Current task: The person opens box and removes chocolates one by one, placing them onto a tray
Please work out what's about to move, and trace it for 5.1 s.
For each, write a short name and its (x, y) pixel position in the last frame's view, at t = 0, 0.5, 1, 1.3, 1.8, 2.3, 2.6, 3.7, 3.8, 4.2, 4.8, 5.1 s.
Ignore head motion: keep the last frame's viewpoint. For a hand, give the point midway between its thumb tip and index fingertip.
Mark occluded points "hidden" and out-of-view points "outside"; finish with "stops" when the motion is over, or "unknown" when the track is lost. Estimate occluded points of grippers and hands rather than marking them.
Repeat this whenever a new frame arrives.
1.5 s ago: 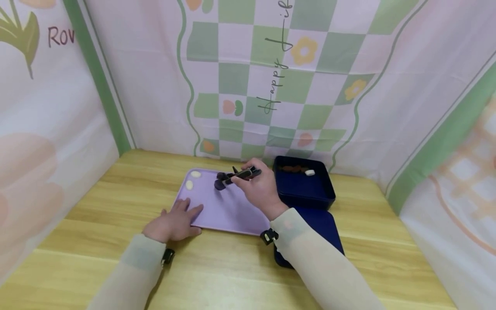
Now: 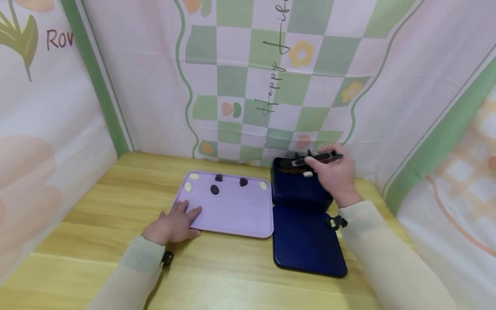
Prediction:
black and silver tongs: (310, 160) (324, 166) (324, 166) (324, 167) (325, 170) (330, 172) (338, 172) (280, 179) (276, 182) (267, 186) (266, 189) (269, 186)
white oval chocolate: (308, 174) (308, 174) hidden hidden hidden hidden (299, 172) (250, 183) (245, 184) (243, 188) stops
right hand: (322, 156) (335, 164) (335, 164) (335, 166) (335, 169) (344, 168) (361, 164) (297, 175) (290, 178) (278, 185) (277, 187) (284, 181)

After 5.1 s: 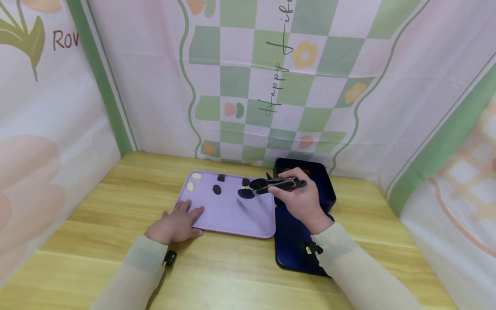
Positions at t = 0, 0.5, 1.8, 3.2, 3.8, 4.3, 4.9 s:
black and silver tongs: (271, 186) (321, 161) (330, 169) (332, 175) (338, 172) (305, 169) (283, 185)
right hand: (286, 182) (334, 158) (344, 165) (344, 171) (361, 165) (324, 164) (293, 182)

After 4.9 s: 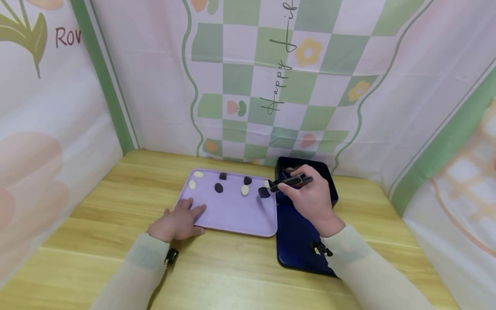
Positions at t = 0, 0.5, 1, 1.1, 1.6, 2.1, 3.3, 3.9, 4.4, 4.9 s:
black and silver tongs: (285, 183) (280, 186) (282, 187) (287, 182) (324, 165) (326, 163) (340, 172) (345, 176) (341, 174) (317, 170)
brown oval chocolate: hidden hidden hidden hidden hidden hidden (305, 178) (301, 177) (292, 169) (267, 167)
right hand: (295, 180) (290, 184) (291, 184) (298, 179) (339, 160) (342, 160) (356, 167) (367, 169) (364, 168) (339, 164)

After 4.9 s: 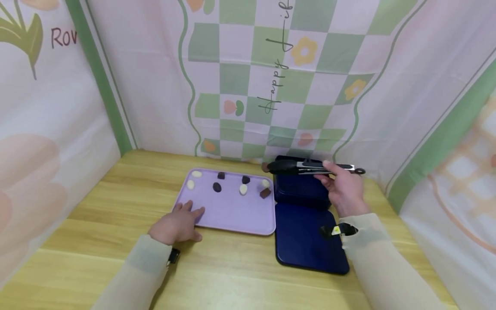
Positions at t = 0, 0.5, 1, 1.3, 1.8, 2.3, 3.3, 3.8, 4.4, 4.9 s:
black and silver tongs: (314, 168) (268, 170) (239, 178) (232, 180) (227, 181) (245, 180) (327, 177) (322, 169) (310, 160) (316, 165)
brown oval chocolate: (265, 166) (222, 174) (197, 187) (193, 190) stops
right hand: (336, 162) (290, 162) (261, 171) (252, 173) (249, 173) (273, 173) (354, 173) (345, 164) (329, 153) (328, 156)

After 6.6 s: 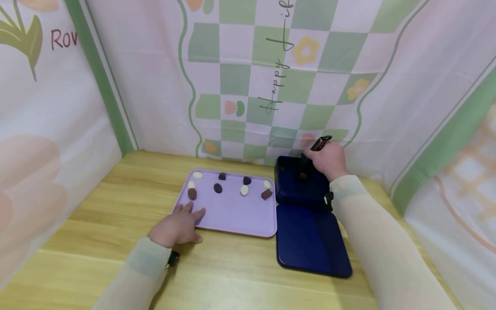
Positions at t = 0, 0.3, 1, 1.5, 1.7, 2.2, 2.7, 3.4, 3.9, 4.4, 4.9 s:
black and silver tongs: (314, 152) (316, 153) (337, 156) (292, 153) (274, 160) (238, 177) (236, 182) (231, 187) (259, 169) (312, 158) (311, 158)
brown leaf-shaped chocolate: (303, 175) (304, 175) (297, 161) (254, 168) (244, 177) (231, 187) (219, 197) stops
right hand: (322, 154) (325, 153) (356, 148) (307, 142) (286, 150) (244, 176) (242, 179) (238, 185) (265, 165) (322, 153) (319, 154)

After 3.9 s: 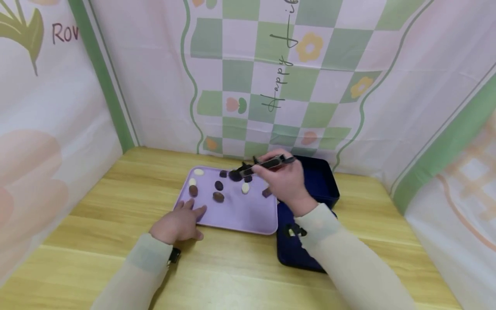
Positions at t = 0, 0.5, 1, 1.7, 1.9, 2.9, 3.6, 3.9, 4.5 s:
black and silver tongs: (261, 167) (314, 157) (313, 156) (314, 157) (323, 160) (339, 160) (324, 159) (295, 176) (272, 196)
small dark chocolate: hidden hidden hidden hidden hidden hidden (275, 162) (252, 185) (247, 199)
right hand: (268, 164) (324, 152) (321, 152) (321, 155) (328, 157) (348, 158) (343, 152) (305, 172) (278, 198)

